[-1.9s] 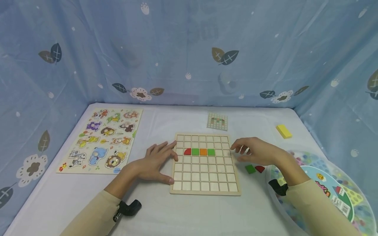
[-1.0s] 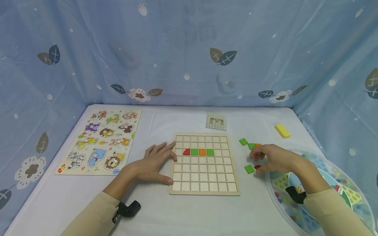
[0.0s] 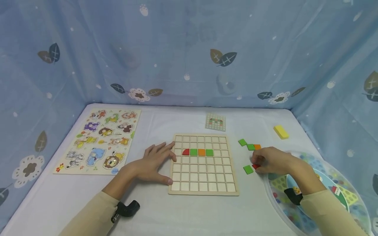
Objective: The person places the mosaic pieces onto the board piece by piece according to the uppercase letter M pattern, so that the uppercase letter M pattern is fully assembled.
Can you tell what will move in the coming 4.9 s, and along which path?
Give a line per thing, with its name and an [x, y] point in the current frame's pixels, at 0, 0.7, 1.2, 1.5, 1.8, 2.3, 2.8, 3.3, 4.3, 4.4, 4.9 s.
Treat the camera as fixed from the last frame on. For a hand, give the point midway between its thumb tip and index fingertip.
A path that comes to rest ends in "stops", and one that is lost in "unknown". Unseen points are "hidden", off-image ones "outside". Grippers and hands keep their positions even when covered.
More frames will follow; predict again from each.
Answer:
red quarter-circle mosaic piece: [256, 167] [250, 155] [238, 151] [230, 149] [224, 147] [217, 149] [216, 152] stops
right hand: [257, 171] [252, 159] [240, 154] [232, 151] [226, 150] [219, 152] [216, 155] [217, 154] [221, 155] [223, 155] [233, 159]

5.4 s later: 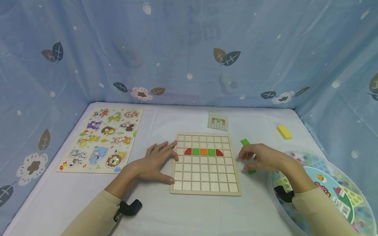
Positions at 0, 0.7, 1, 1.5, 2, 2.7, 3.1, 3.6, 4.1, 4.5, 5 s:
green square mosaic piece: [252, 170] [252, 170] [251, 170] [251, 170] [248, 167] [240, 158] [234, 156] [222, 153] [209, 152] [199, 153] [193, 157]
right hand: [243, 165] [250, 172] [253, 172] [253, 171] [251, 169] [242, 160] [235, 158] [224, 155] [211, 154] [201, 156] [194, 158]

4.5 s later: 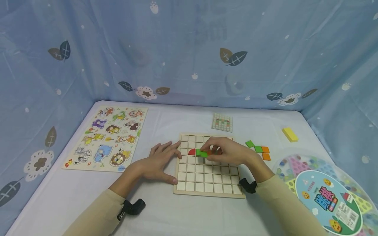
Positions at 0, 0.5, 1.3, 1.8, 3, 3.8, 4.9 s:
green square mosaic piece: [203, 154] [197, 157] [192, 159] stops
right hand: [205, 157] [197, 159] [193, 161] [193, 161] [203, 160] [227, 157] [256, 153]

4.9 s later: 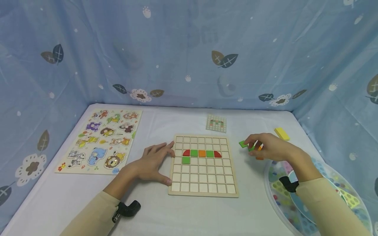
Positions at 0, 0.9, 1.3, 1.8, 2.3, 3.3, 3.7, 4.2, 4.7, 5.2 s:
orange square mosaic piece: [260, 157] [258, 155] [259, 157] [259, 157] [255, 157] [243, 150] [237, 149] [228, 150] [216, 151] [208, 152]
right hand: [249, 152] [255, 157] [258, 159] [259, 159] [255, 159] [244, 152] [239, 151] [230, 153] [217, 153] [209, 154]

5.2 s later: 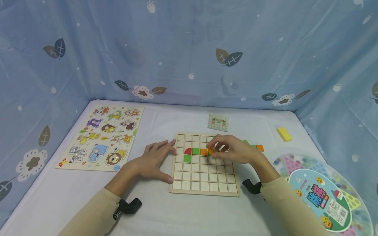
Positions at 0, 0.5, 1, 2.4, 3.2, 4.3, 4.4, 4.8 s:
orange square mosaic piece: [210, 151] [202, 154] [195, 158] [186, 165] stops
right hand: [211, 154] [202, 156] [194, 160] [184, 168] [186, 167] [217, 153] [219, 153] [228, 149]

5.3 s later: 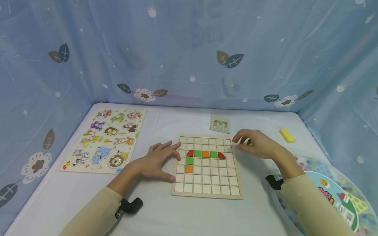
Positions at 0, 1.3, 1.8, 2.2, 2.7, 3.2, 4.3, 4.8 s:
green square mosaic piece: hidden [247, 145] [245, 145] [246, 143] [246, 141] [242, 142] [228, 143] [219, 147]
right hand: [237, 146] [248, 146] [247, 147] [248, 144] [248, 143] [244, 144] [230, 147] [221, 150]

